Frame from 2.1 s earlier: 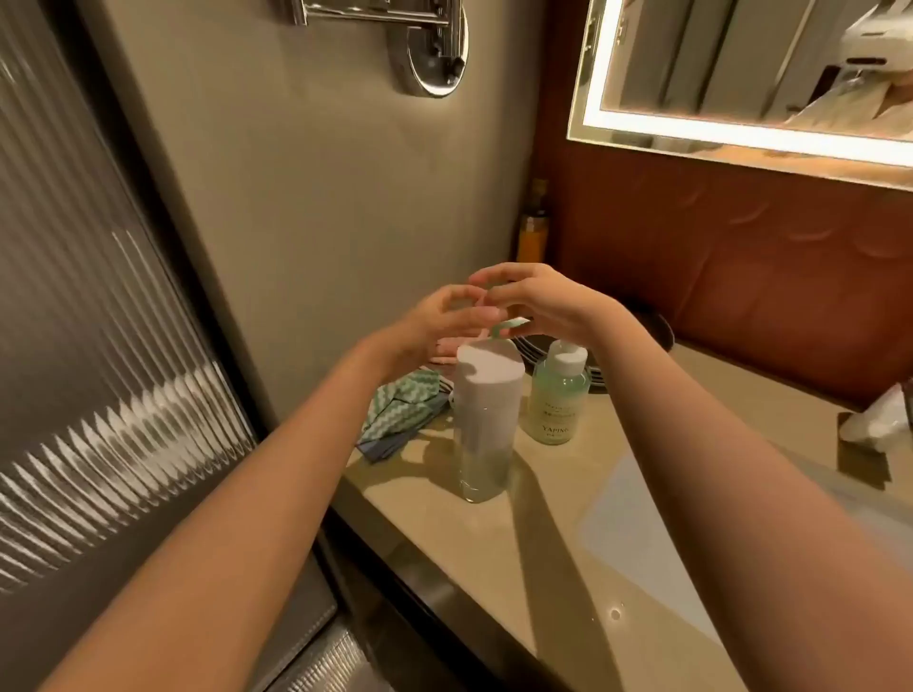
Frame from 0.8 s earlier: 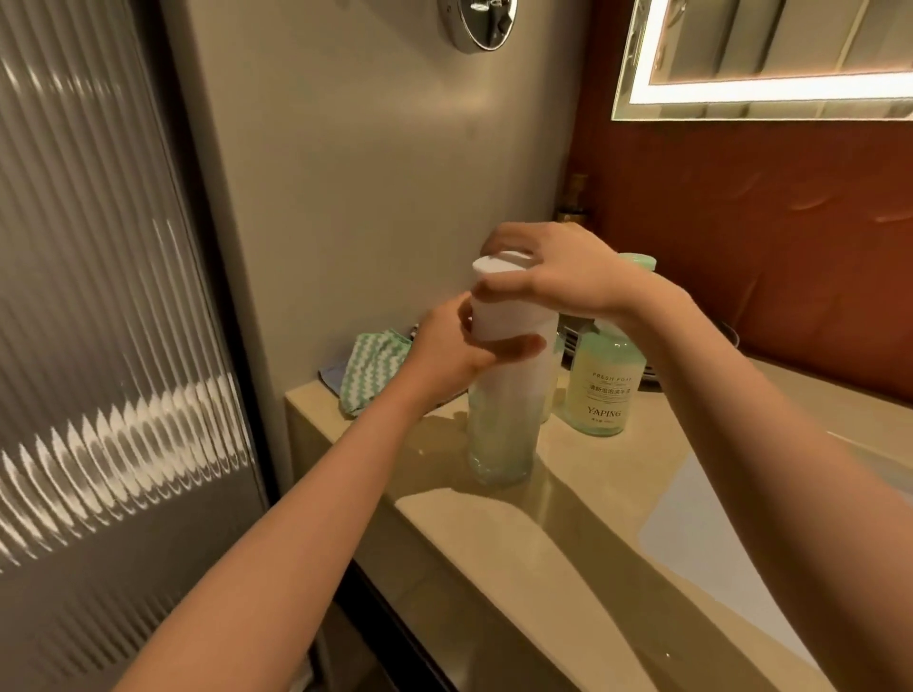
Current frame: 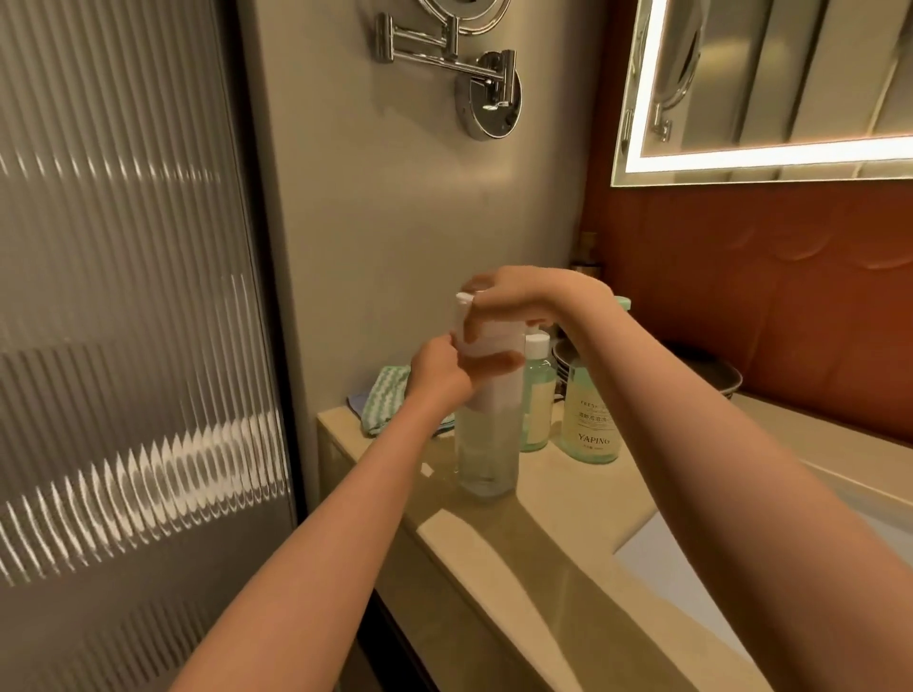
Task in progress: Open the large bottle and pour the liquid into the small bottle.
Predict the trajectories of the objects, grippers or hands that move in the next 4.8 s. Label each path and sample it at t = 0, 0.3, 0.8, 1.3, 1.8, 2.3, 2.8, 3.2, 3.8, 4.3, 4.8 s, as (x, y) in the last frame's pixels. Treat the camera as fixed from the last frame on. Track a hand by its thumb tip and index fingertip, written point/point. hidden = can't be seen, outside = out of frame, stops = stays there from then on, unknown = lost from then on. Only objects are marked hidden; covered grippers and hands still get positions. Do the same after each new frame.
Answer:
large frosted bottle: (489, 415) (480, 406) (471, 396) (467, 395) (469, 394) (467, 393) (471, 387) stops
white bottle cap: (488, 314) (478, 309) (467, 304) (462, 304) (468, 301) (497, 310) (514, 388) (487, 509) stops
small green bottle: (535, 402) (535, 402) (535, 402) (535, 402) (535, 402) (535, 402) (535, 402) (535, 402) (535, 402) (534, 403) (576, 443)
green and white pump head: (536, 342) (536, 342) (536, 342) (536, 342) (536, 342) (536, 342) (536, 342) (536, 342) (536, 342) (529, 328) (578, 343)
left hand: (513, 349)/(486, 335) (497, 349)/(472, 335) (501, 343)/(466, 330) (495, 340)/(459, 326) (501, 350)/(470, 333) (513, 352)/(439, 290) (518, 345)/(473, 332) (500, 513)/(473, 433) (523, 412)/(538, 363) (525, 413)/(515, 342) (612, 414)/(565, 369)
right hand: (465, 329)/(458, 300) (430, 308)/(466, 295) (439, 311)/(451, 290) (442, 311)/(455, 309) (455, 311)/(437, 286) (470, 286)/(503, 275) (504, 349)/(493, 345) (495, 499)/(475, 431) (555, 359)/(566, 337) (510, 342)/(540, 356) (541, 352)/(585, 367)

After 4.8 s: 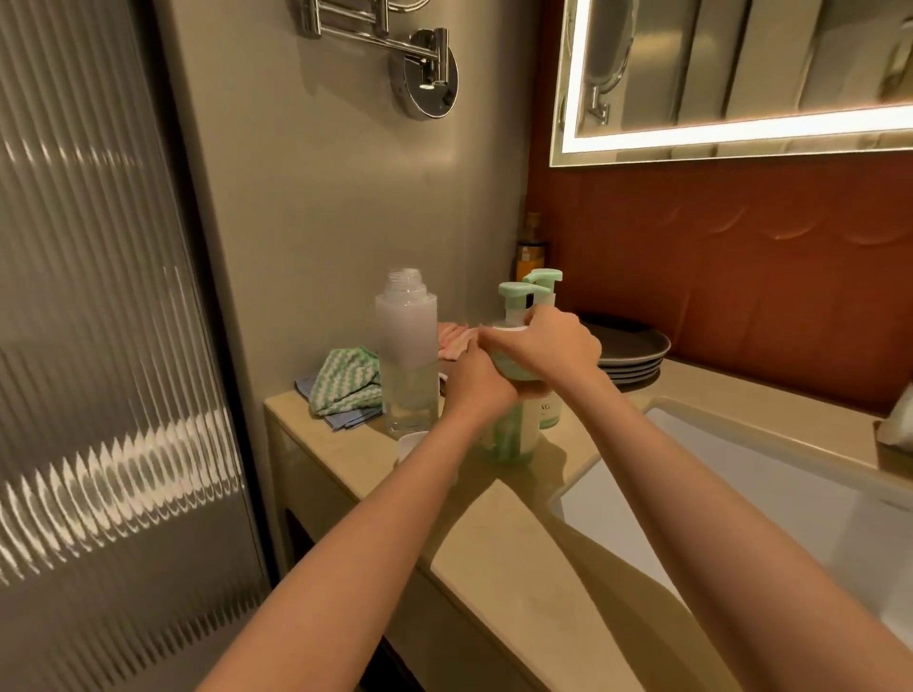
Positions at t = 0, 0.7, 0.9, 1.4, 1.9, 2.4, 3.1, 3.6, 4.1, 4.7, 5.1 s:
small green bottle: (512, 407) (533, 419) (533, 419) (533, 419) (532, 418) (530, 419) (532, 418) (546, 420) (577, 409) (530, 412) (527, 410)
green and white pump head: (514, 314) (538, 330) (539, 330) (539, 330) (538, 329) (538, 331) (540, 314) (612, 216) (708, 246) (591, 398) (584, 398)
left hand: (545, 378)/(503, 339) (563, 399)/(528, 352) (565, 400)/(531, 354) (567, 400)/(531, 356) (565, 403)/(526, 353) (553, 397)/(517, 354) (567, 401)/(520, 352) (591, 406)/(540, 355) (619, 387)/(554, 336) (563, 399)/(516, 342) (568, 394)/(507, 334)
right hand: (477, 322)/(520, 336) (498, 350)/(524, 322) (505, 358)/(529, 316) (515, 351)/(544, 311) (492, 352)/(549, 331) (496, 349)/(528, 346) (511, 331)/(543, 317) (576, 220)/(621, 207) (660, 250)/(706, 231) (584, 415)/(605, 404) (568, 407)/(604, 377)

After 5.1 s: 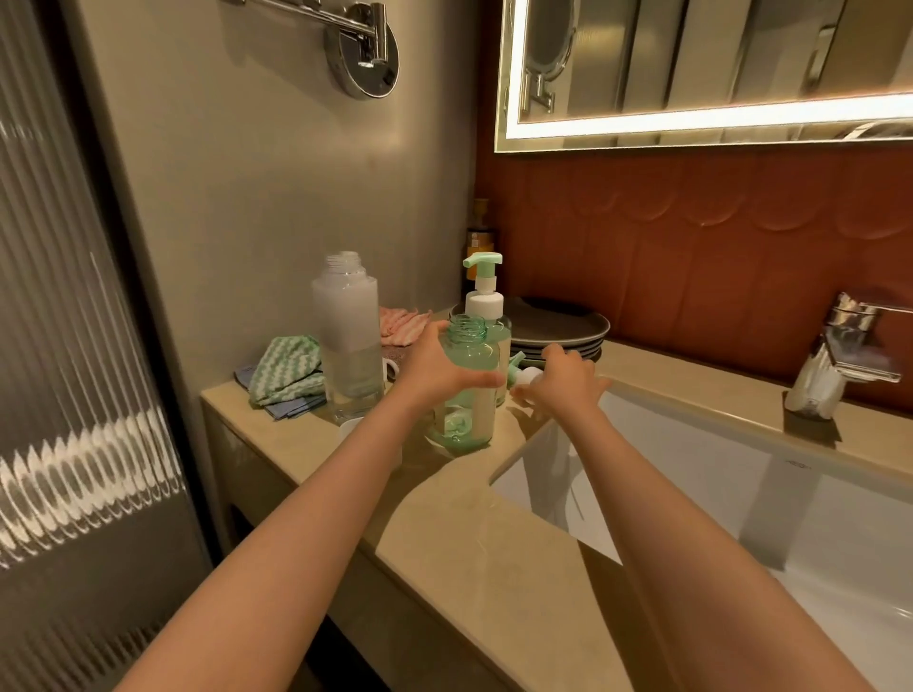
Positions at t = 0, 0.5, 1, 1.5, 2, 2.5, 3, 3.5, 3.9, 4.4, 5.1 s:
large frosted bottle: (349, 338) (349, 338) (336, 331) (334, 272) (472, 343) (583, 388) (632, 390) (678, 394) (628, 374) (592, 355) (586, 338)
small green bottle: (465, 390) (457, 398) (457, 398) (457, 398) (457, 398) (466, 393) (485, 382) (517, 393) (483, 389) (472, 386) (461, 388)
green and white pump head: (526, 378) (534, 381) (544, 384) stops
left hand: (507, 373)/(450, 317) (358, 270)/(348, 227) (381, 325)/(340, 311) (391, 252)/(359, 244) (458, 330)/(441, 267) (519, 377)/(449, 326) (525, 388)/(504, 303) (566, 398)/(531, 325) (528, 390)/(499, 319) (514, 386)/(487, 317) (503, 383)/(471, 318)
right hand: (513, 388)/(547, 359) (496, 284)/(480, 263) (388, 308)/(389, 286) (378, 251)/(370, 254) (475, 257)/(479, 266) (529, 340)/(545, 316) (565, 362)/(583, 319) (607, 386)/(622, 335) (569, 378)/(582, 319) (549, 370)/(557, 300) (539, 359)/(544, 281)

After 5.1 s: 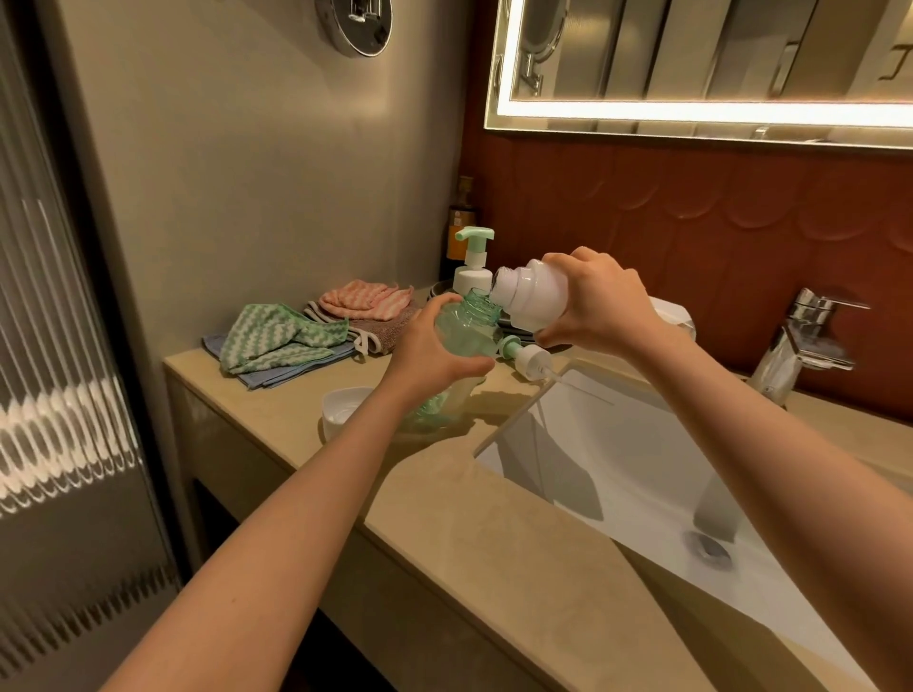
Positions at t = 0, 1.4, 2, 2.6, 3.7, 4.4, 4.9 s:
large frosted bottle: (588, 311) (580, 290) (579, 286) (574, 284) (570, 284) stops
small green bottle: (452, 361) (448, 363) (446, 363) (440, 364) stops
left hand: (492, 358)/(462, 292) (484, 352)/(442, 290) (483, 351)/(441, 289) (480, 351)/(437, 290) (478, 351)/(432, 292) stops
right hand: (529, 336)/(537, 258) (517, 322)/(516, 241) (517, 322)/(514, 241) (511, 320)/(509, 235) (505, 320)/(503, 237) stops

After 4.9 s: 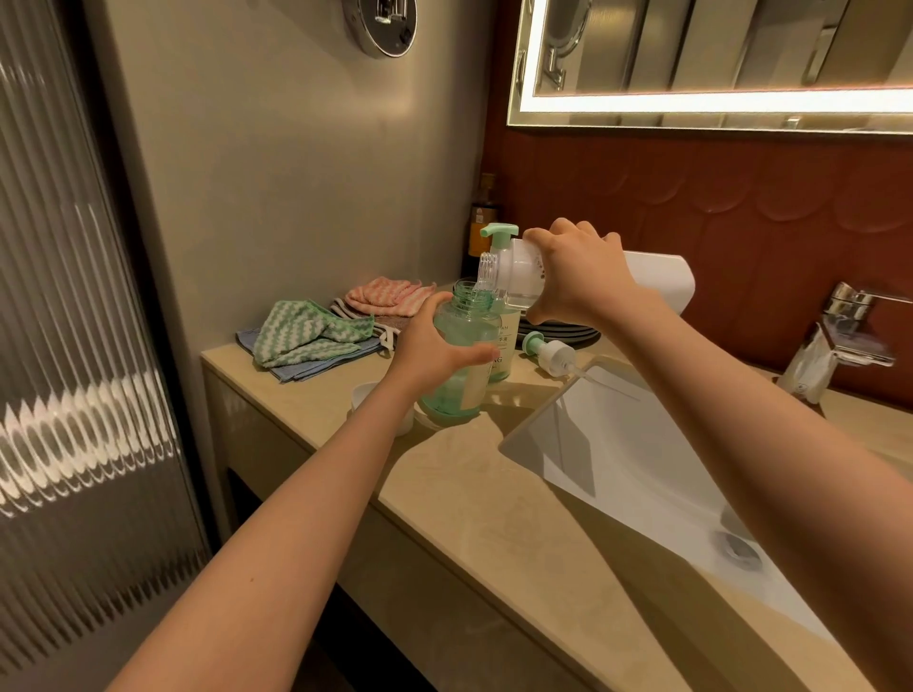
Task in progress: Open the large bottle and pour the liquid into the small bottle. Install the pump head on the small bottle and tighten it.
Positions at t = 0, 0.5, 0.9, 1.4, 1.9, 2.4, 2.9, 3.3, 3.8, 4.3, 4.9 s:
large frosted bottle: (589, 278) (587, 277) (586, 276) (584, 278) (575, 286) (567, 306) (558, 288) (470, 278) (343, 276) (336, 307) (336, 311)
left hand: (501, 347)/(451, 289) (499, 345)/(449, 289) (498, 345)/(448, 289) (499, 345)/(447, 289) (494, 344)/(438, 289) (480, 324)/(439, 287) (460, 281)/(434, 263) (477, 276)/(465, 260) (366, 272)/(332, 248) (362, 302)/(322, 284) (357, 292)/(306, 279)
right hand: (524, 315)/(522, 233) (521, 314)/(519, 232) (520, 313)/(518, 231) (520, 314)/(518, 231) (510, 318)/(516, 241) (501, 325)/(516, 264) (491, 278)/(521, 248) (416, 215)/(456, 222) (324, 235)/(368, 257) (323, 276)/(359, 288) (354, 288)/(383, 297)

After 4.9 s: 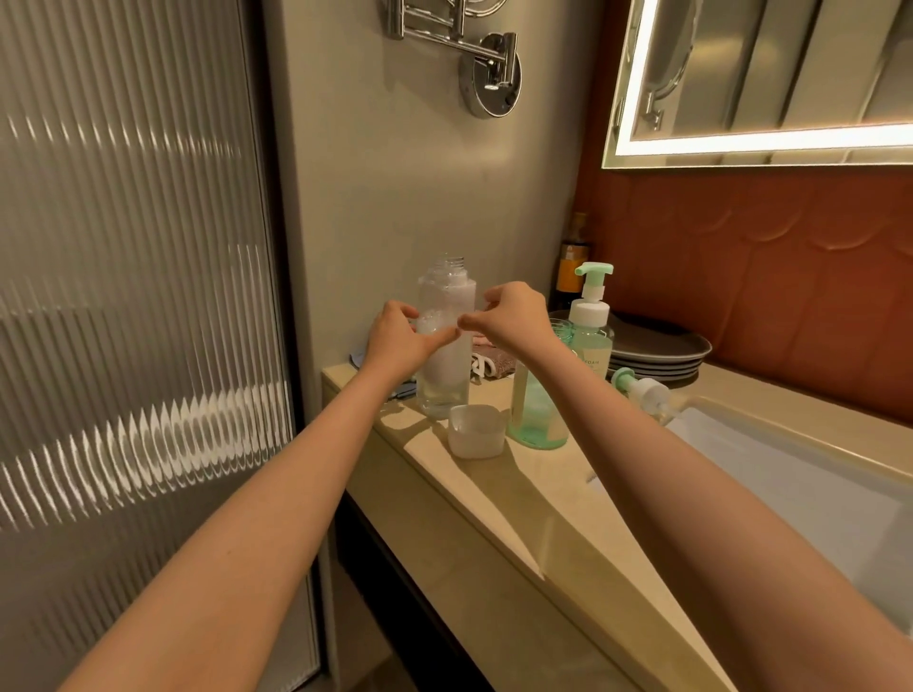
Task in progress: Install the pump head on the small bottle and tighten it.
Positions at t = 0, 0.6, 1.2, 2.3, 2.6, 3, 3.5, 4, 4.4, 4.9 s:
green and white pump head: (648, 394) (648, 394) (648, 393) (660, 216) (609, 182) (571, 255) (563, 302) (558, 302) (561, 320) (557, 317)
left hand: (459, 324)/(416, 311) (645, 314)/(645, 305) (631, 386)/(634, 390) (623, 204)/(624, 214) (569, 165)/(579, 178) (542, 243)/(554, 252) (540, 290)/(561, 305) (536, 321)/(548, 292) (548, 340)/(546, 311) (570, 360)/(547, 316)
right hand: (457, 320)/(482, 329) (653, 310)/(642, 313) (641, 384)/(650, 361) (642, 197)/(671, 192) (592, 171)/(621, 158) (556, 246)/(582, 239) (547, 300)/(562, 283) (548, 299)/(560, 282) (546, 321)/(555, 303) (533, 321)/(560, 304)

